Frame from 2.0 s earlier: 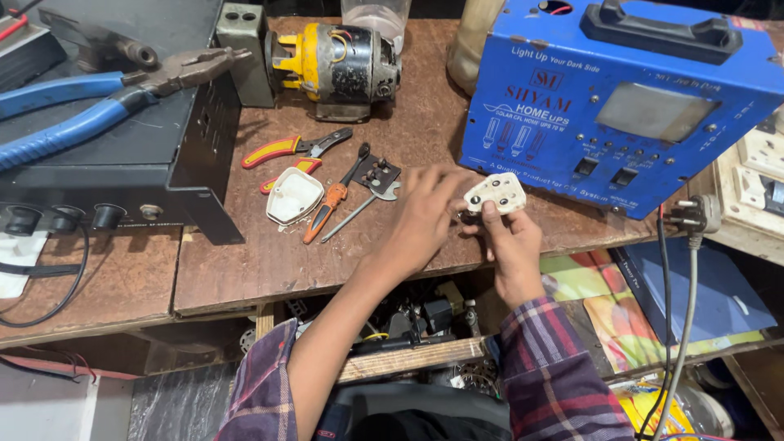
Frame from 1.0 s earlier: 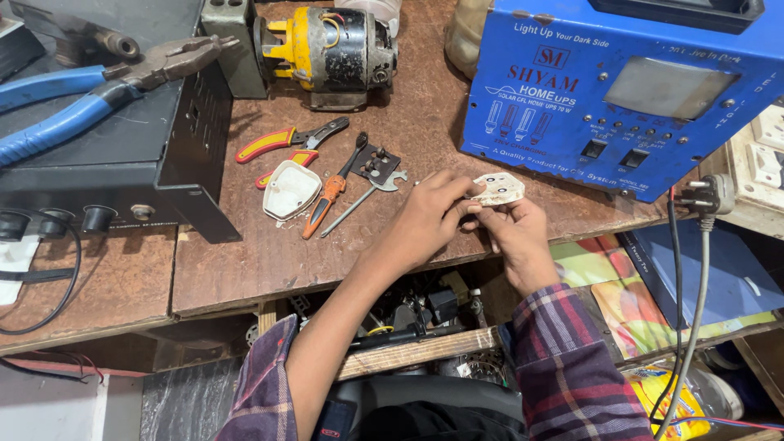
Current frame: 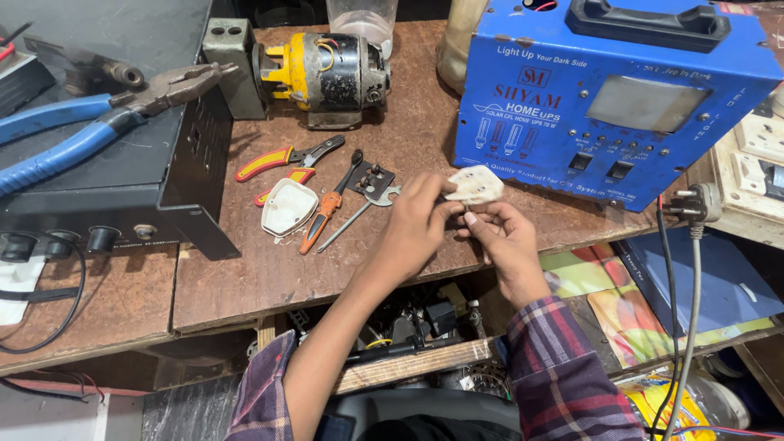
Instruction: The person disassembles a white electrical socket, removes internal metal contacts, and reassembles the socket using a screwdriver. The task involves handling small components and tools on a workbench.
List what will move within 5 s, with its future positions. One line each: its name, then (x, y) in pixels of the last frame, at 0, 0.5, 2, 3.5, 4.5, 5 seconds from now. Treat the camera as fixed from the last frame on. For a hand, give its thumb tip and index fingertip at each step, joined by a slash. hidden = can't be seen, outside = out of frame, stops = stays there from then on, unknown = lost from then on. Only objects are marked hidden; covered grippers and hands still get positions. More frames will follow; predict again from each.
white plug base with holes: (474, 185) (433, 173) (426, 173) stops
left hand: (454, 202)/(448, 189) (413, 203)/(420, 179) (420, 205)/(427, 196) (428, 215)/(437, 203) (427, 207)/(428, 203) (431, 209)/(431, 204)

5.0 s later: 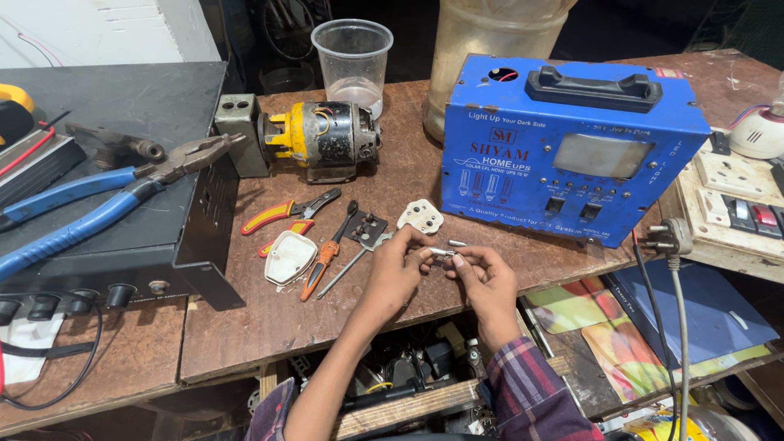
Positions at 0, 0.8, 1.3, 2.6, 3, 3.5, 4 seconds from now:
right hand: (458, 261)/(458, 252) (459, 257)/(456, 256) (460, 251)/(454, 263) (466, 247)/(455, 260) (458, 253)/(458, 259) (470, 248)/(464, 255) (458, 259)/(464, 249)

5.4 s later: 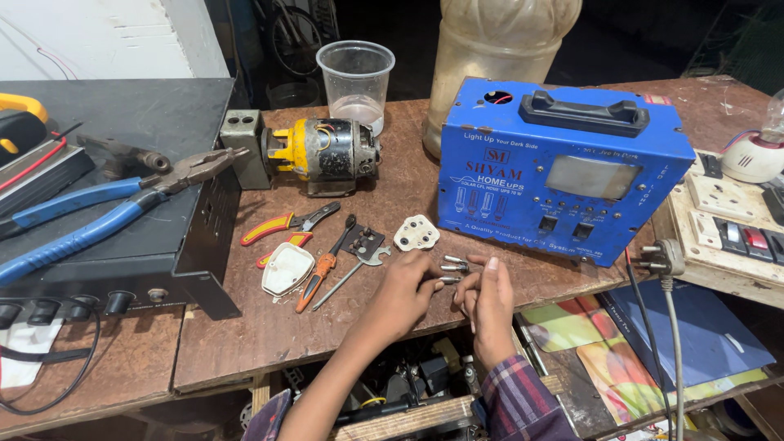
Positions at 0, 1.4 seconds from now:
white plug cover: (288, 268) (390, 281)
metal plug pin: (447, 279) (468, 287)
left hand: (439, 282)/(434, 274) (367, 274)/(373, 282)
right hand: (496, 261)/(470, 259) (401, 275)/(413, 245)

